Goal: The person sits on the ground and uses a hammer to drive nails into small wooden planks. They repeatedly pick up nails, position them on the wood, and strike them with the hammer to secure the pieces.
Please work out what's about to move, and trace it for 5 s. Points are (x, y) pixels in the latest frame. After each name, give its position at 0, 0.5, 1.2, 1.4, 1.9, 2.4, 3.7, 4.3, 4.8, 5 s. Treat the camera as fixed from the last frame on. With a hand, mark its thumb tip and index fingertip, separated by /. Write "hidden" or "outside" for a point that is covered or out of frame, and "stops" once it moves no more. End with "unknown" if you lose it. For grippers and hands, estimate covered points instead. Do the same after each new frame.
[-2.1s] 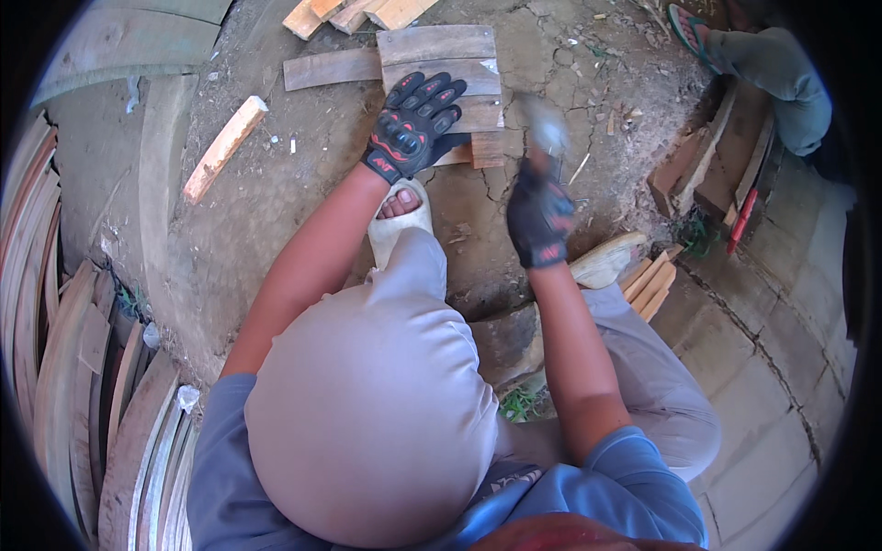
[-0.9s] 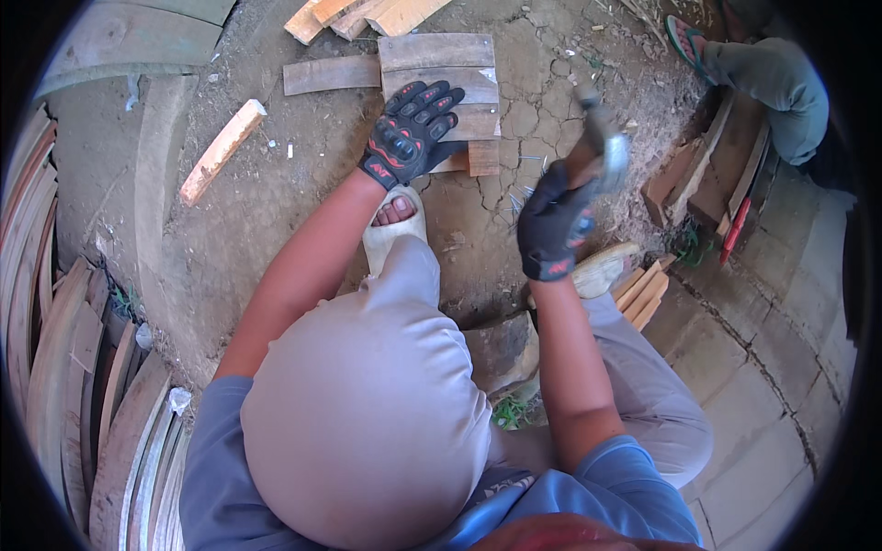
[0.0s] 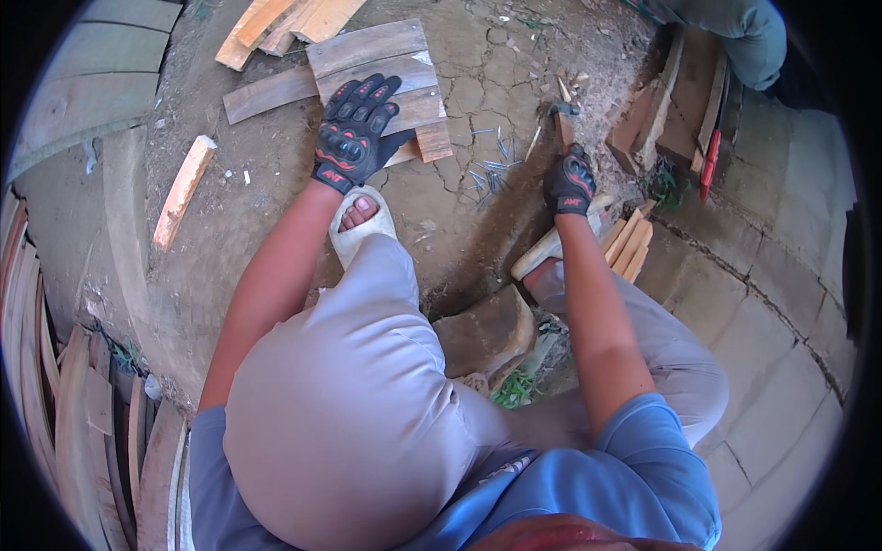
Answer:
claw hammer with wooden handle: (566, 135) (552, 148) stops
thin grey wooden plank: (270, 94) (270, 94) (271, 96) (255, 96) (403, 155) stops
small steel nail: hidden hidden hidden hidden hidden hidden hidden hidden (512, 160) (496, 136)
left hand: (407, 132)/(394, 111) (378, 138)/(366, 108) (267, 111)/(258, 77) (252, 117)/(233, 88) (393, 179)/(392, 137) (396, 173)/(383, 135) (398, 174)/(353, 126) stops
right hand: (556, 156)/(568, 154) (489, 168)/(504, 152) (519, 179)/(528, 170) (519, 173)/(528, 164) (514, 167)/(528, 158) (515, 170)/(526, 161) (489, 179)/(490, 174) (483, 183)/(483, 180) (518, 169)/(523, 168) (501, 149)/(500, 146)

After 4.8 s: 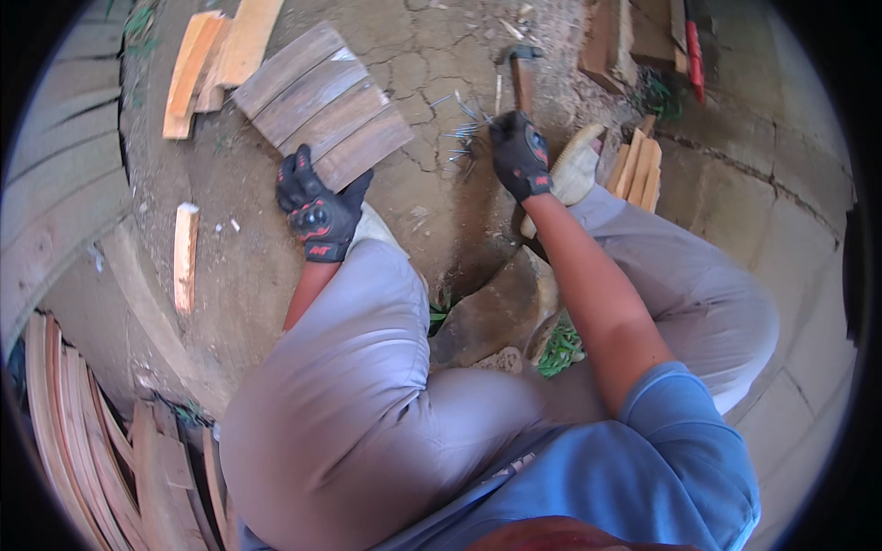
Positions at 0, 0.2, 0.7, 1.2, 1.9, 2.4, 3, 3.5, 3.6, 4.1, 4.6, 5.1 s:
claw hammer with wooden handle: (522, 94) (522, 94) (522, 94) (522, 94) (522, 94) (522, 94) (517, 94) (537, 75) (527, 62) (467, 138) (440, 143) (455, 148)
thin grey wooden plank: (362, 150) (362, 149) (357, 152) (358, 152) (338, 163) stops
small steel nail: (487, 118) (456, 100) (396, 118) (396, 111) (395, 100) (405, 96) hidden hidden hidden hidden hidden hidden
left hand: (369, 176)/(305, 145) (367, 174)/(304, 146) (368, 174)/(305, 147) (370, 172)/(306, 146) (393, 137)/(369, 92) (402, 125)/(396, 85) (400, 119)/(403, 107) (406, 122)/(404, 115) (401, 121)/(400, 114) (402, 121)/(402, 113) (395, 121)/(394, 113) (398, 122)/(396, 108)
right hand: (495, 125)/(502, 123) (465, 113)/(465, 109) (408, 124)/(405, 119) (407, 117)/(407, 114) (409, 111)/(414, 92) (396, 113)/(412, 90) (484, 81)/(517, 72) (532, 84)/(548, 80) (530, 69)/(529, 68) (464, 172)/(465, 151) (449, 164)/(456, 145) (449, 171)/(456, 151)

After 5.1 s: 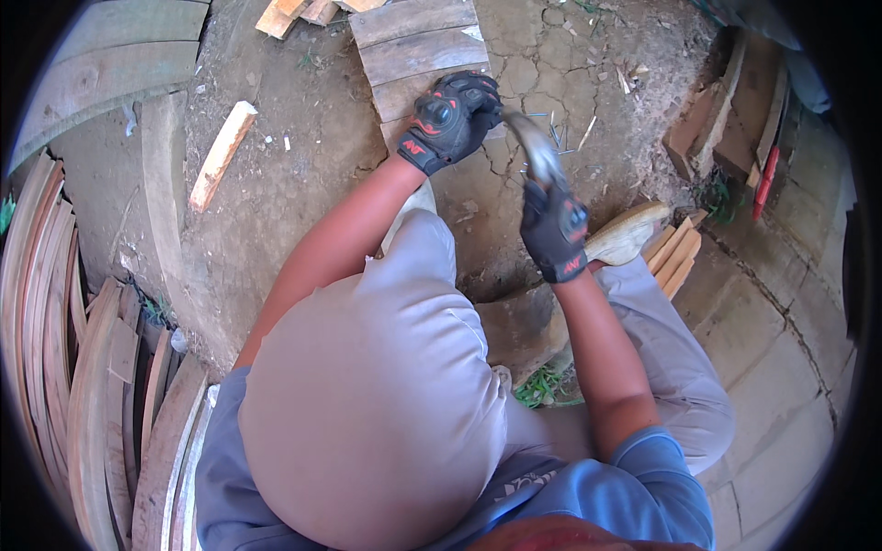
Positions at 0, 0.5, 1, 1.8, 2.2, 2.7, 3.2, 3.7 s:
claw hammer with wooden handle: (540, 165) (544, 164) (545, 162) (550, 174) (540, 155) (527, 152) (565, 184) (556, 166)
left hand: (493, 117)/(498, 103) (501, 119)/(502, 106) (495, 113)/(499, 102) (498, 114)/(500, 106) (493, 109)/(496, 100) (493, 116)/(498, 97) (459, 111)/(495, 79) (454, 107)/(490, 74)
right hand: (521, 182)/(533, 168) (535, 182)/(544, 168) (532, 184)/(545, 170) (523, 180)/(536, 170) (526, 181)/(542, 167) (517, 173)/(536, 167) (530, 185)/(537, 168) (535, 189)/(545, 182)

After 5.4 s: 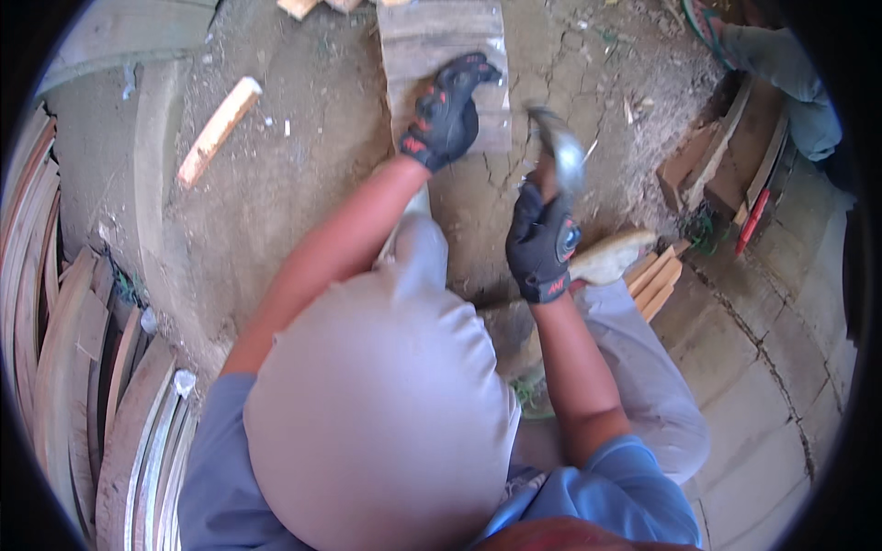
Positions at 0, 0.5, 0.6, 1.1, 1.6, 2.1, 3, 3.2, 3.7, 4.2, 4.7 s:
claw hammer with wooden handle: (553, 171) (541, 156) (571, 199) (559, 163) (520, 156) (580, 168) (753, 197) (718, 190) (705, 157) (686, 174) (688, 161)
panel of nailed wooden slats: (445, 76) (445, 76) (445, 76) (445, 76) (445, 76) (445, 76) (445, 76) (441, 77) (477, 83) (463, 82) (378, 71)
thin grey wooden plank: (455, 134) (455, 134) (455, 134) (455, 134) (455, 134) (455, 134) (455, 134) (445, 139) (510, 140) (505, 106) (423, 37)
left hand: (456, 104)/(492, 80) (457, 99)/(493, 71) (462, 100)/(494, 75) (451, 100)/(485, 73) (458, 97)/(493, 69) (459, 96)/(490, 70) (413, 91)/(359, 75) (427, 76)/(387, 72) (442, 38)/outside (473, 52)/(454, 15) (332, 99)/(288, 55)
right hand: (515, 191)/(523, 187) (518, 180)/(537, 178) (510, 206)/(529, 193) (534, 181)/(539, 176) (514, 182)/(531, 189) (542, 186)/(552, 174) (756, 244)/(755, 218) (718, 224)/(716, 215) (709, 183)/(703, 199) (690, 197)/(688, 212) (688, 178)/(683, 188)

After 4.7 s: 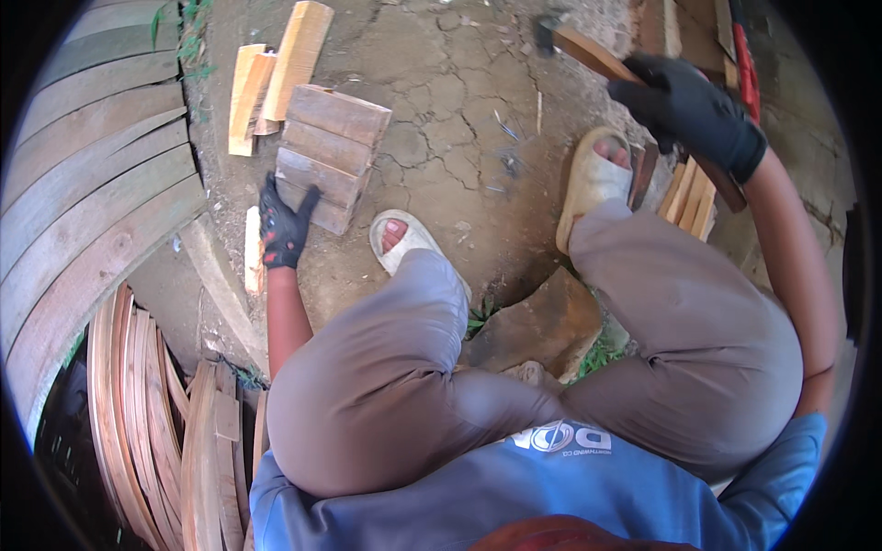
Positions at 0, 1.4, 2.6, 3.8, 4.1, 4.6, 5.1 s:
claw hammer with wooden handle: (609, 66) (637, 109) (613, 99) (602, 92) (603, 91) (602, 86) (621, 96)
small steel nail: hidden (469, 125) hidden (359, 112) hidden hidden hidden
left hand: (315, 190)/(268, 175) (454, 119)/(464, 108) (444, 117)/(438, 109) (348, 112)/(343, 110) (355, 117)/(351, 109) (347, 120)/(343, 116) (360, 119)/(351, 114)
right hand: (613, 87)/(629, 97) (640, 132)/(650, 144) (615, 118)/(631, 130) (598, 106)/(621, 119) (597, 105)/(619, 121) (597, 104)/(619, 117) (619, 109)/(635, 124)

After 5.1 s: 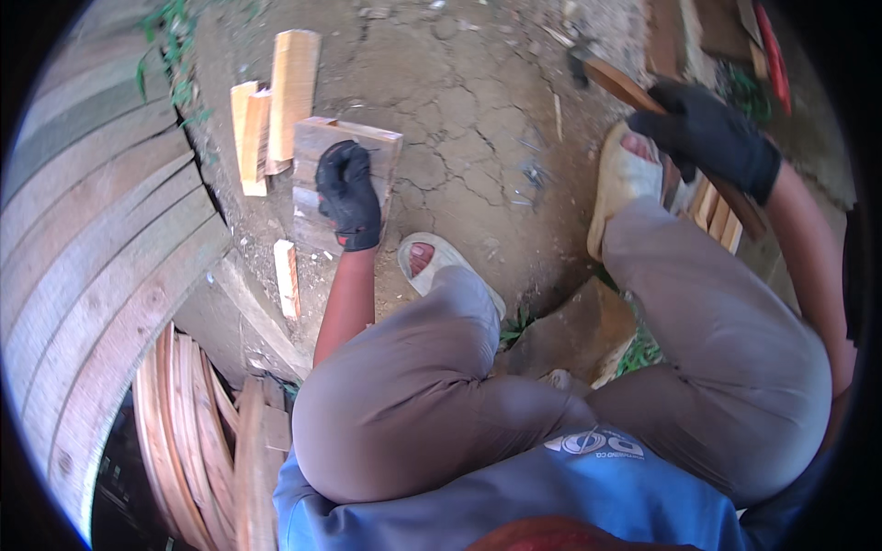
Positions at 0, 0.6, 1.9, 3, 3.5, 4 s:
claw hammer with wooden handle: (634, 96) (660, 92) (438, 130) (454, 86) (464, 84) (415, 133)
left hand: (363, 154)/(353, 150) (371, 168)/(362, 163) (391, 146)/(383, 135) (371, 150)/(368, 140) (372, 149)/(368, 138) (387, 148)/(386, 140)
right hand: (633, 114)/(652, 124) (662, 111)/(677, 120) (466, 150)/(455, 129) (479, 109)/(469, 77) (489, 111)/(482, 81) (448, 152)/(431, 125)

